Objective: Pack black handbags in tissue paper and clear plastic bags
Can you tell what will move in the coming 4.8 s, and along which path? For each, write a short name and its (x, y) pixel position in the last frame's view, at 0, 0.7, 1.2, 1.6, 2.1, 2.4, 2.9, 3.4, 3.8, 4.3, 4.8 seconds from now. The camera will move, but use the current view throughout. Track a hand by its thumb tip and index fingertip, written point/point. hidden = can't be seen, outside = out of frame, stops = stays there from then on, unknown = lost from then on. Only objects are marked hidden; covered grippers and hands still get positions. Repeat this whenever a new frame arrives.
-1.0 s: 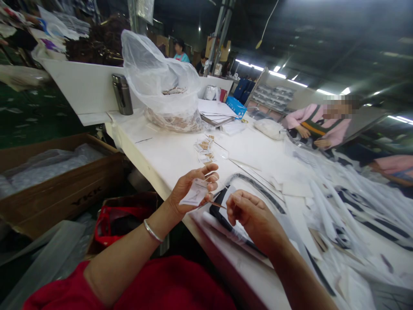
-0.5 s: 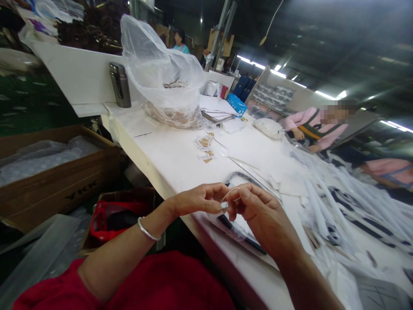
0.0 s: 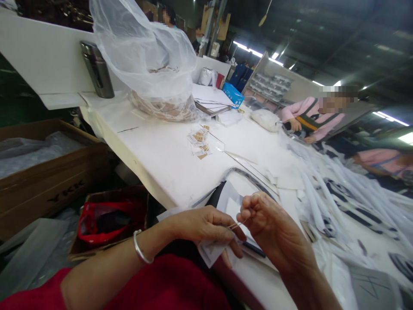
white and brown hang tag: (212, 249) (253, 199) (246, 188) (239, 187) (232, 177) (232, 174) (230, 164) (220, 173) (222, 171) (220, 165) (215, 163)
black handbag wrapped in tissue and foam: (235, 211) (243, 222) (234, 209) (233, 206) stops
left hand: (239, 241)/(246, 242) (221, 175)/(219, 176) (226, 171)/(226, 170) (223, 171)/(219, 174) (223, 168)/(221, 169) (223, 167)/(223, 169) (223, 166)/(223, 167) (223, 164)/(223, 166) (224, 168)/(227, 168) (217, 164)/(214, 165) (211, 157)/(208, 157)
right hand: (261, 196)/(252, 200) (230, 182)/(234, 184) (229, 175)/(227, 175) (228, 171)/(228, 175) (234, 177)/(231, 174) (231, 174)/(230, 171) (231, 166)/(229, 162) (220, 170)/(222, 169) (225, 166)/(226, 170) (230, 161)/(229, 164) (221, 170)/(219, 171)

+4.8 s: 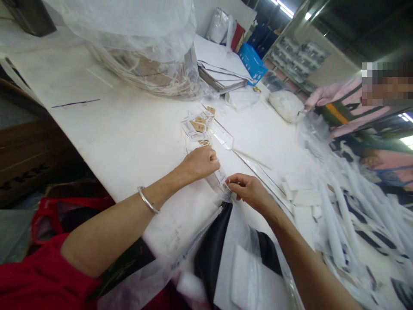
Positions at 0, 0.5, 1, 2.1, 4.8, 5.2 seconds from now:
black handbag wrapped in tissue and foam: (244, 263) (249, 256) (275, 283) (275, 283) hidden (219, 237)
coiled wrapped shoulder strap: hidden hidden hidden outside (340, 250) outside
left hand: (215, 165)/(210, 166) (216, 172)/(211, 172) (215, 172)/(208, 171) outside unknown
right hand: (227, 185)/(224, 184) (244, 176)/(242, 177) (366, 292)/(341, 272) outside (342, 246)/(351, 260) outside

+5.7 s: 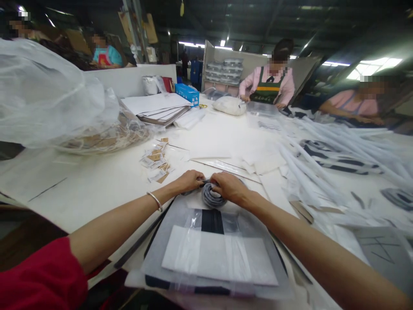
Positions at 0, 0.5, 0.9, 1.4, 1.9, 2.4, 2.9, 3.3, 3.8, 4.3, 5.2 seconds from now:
black handbag wrapped in tissue and foam: (214, 251) (215, 252) (192, 236) (189, 235) (187, 228) (192, 233) (196, 234) (196, 238) (197, 237) (206, 240) (216, 254)
coiled wrapped shoulder strap: (214, 195) (210, 193) (209, 193) (212, 190) (211, 188) (211, 190) (212, 189) (212, 191) (212, 190) (211, 190) (208, 188)
white foam strip: (276, 190) (276, 190) (276, 190) (276, 190) (276, 190) (276, 190) (309, 204) (302, 202) stops
narrow cardboard strip: hidden hidden hidden hidden hidden hidden (304, 224) (304, 224) (296, 205) (290, 213) (208, 191)
left hand: (203, 183)/(204, 185) (210, 186)/(205, 186) (211, 185)/(205, 182) (211, 184)/(207, 183) (211, 185)/(207, 183) (211, 186)/(207, 184) (211, 186)/(207, 183) (211, 186)/(207, 183) (210, 186)/(207, 182) (209, 184)/(206, 181) (206, 180)/(206, 177)
right hand: (214, 189)/(211, 185) (211, 184)/(209, 181) (211, 181)/(210, 180) (278, 204)/(272, 202) (352, 276)/(348, 275) (285, 226)/(282, 226) (294, 215)/(288, 209) (281, 230)/(274, 227) (295, 208)/(284, 204) (280, 208)/(279, 202) (215, 193)/(213, 194)

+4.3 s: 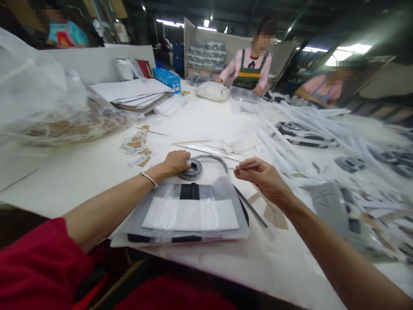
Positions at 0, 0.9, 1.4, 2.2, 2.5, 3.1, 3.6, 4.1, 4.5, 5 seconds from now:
coiled wrapped shoulder strap: (190, 170) (187, 167) (186, 167) (185, 167) (184, 167) (186, 167) (189, 163) (188, 168) (183, 174) (186, 174)
narrow cardboard strip: (237, 169) (178, 164) (179, 163) (176, 165) (176, 152) (178, 150) (178, 163) (176, 165) (171, 164) (174, 166)
left hand: (187, 164)/(186, 162) (184, 160)/(184, 158) (183, 161)/(185, 157) (189, 157)/(185, 162) (187, 162)/(182, 162) (185, 156)/(186, 159) (186, 161)/(187, 164) (188, 175)/(187, 165) (188, 175)/(185, 169) (188, 179)/(188, 166)
right hand: (239, 172)/(241, 168) (191, 169)/(189, 170) (188, 160)/(185, 164) (186, 161)/(182, 161) (187, 161)/(180, 161) (185, 159)/(185, 163) (186, 167)/(191, 162) (187, 167)/(188, 168) (184, 165)/(181, 170) (188, 175)/(186, 174)

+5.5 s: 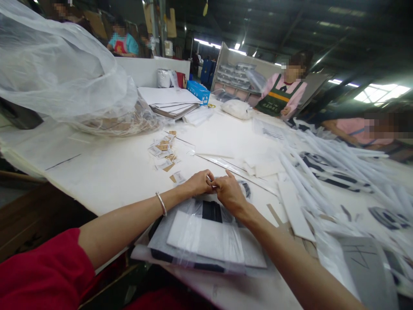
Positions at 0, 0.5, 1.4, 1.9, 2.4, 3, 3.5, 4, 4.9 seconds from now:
black handbag wrapped in tissue and foam: (210, 233) (210, 234) (212, 244) (214, 245) (202, 238) (203, 236) (201, 233) (212, 244) (208, 248)
coiled wrapped shoulder strap: (211, 188) (205, 186) (210, 187) (213, 180) (215, 178) (218, 179) (215, 176) (213, 180) (208, 182)
narrow cardboard strip: (211, 182) (211, 179) (211, 177) (211, 175) (213, 173) (215, 174) (213, 171) (211, 176) (211, 175)
piece of clear tape: hidden hidden hidden hidden hidden outside outside (331, 278) (212, 179)
left hand: (214, 192)/(213, 182) (212, 187)/(211, 177) (215, 174)/(212, 179) (213, 175)/(207, 176) (215, 175)/(212, 175) (222, 166)/(218, 170) (210, 172)/(212, 172) (215, 174)/(207, 173) (215, 174)/(207, 173)
right hand: (218, 186)/(210, 188) (217, 180)/(213, 186) (215, 182)/(208, 184) (271, 200)/(268, 199) outside outside outside unknown

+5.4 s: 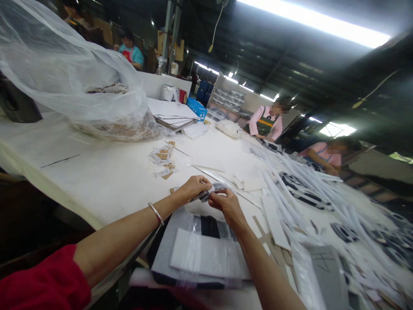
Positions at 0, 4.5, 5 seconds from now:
coiled wrapped shoulder strap: (208, 194) (200, 191) (200, 191)
left hand: (212, 188)/(210, 187) (199, 184)/(200, 175) (196, 189)/(191, 179)

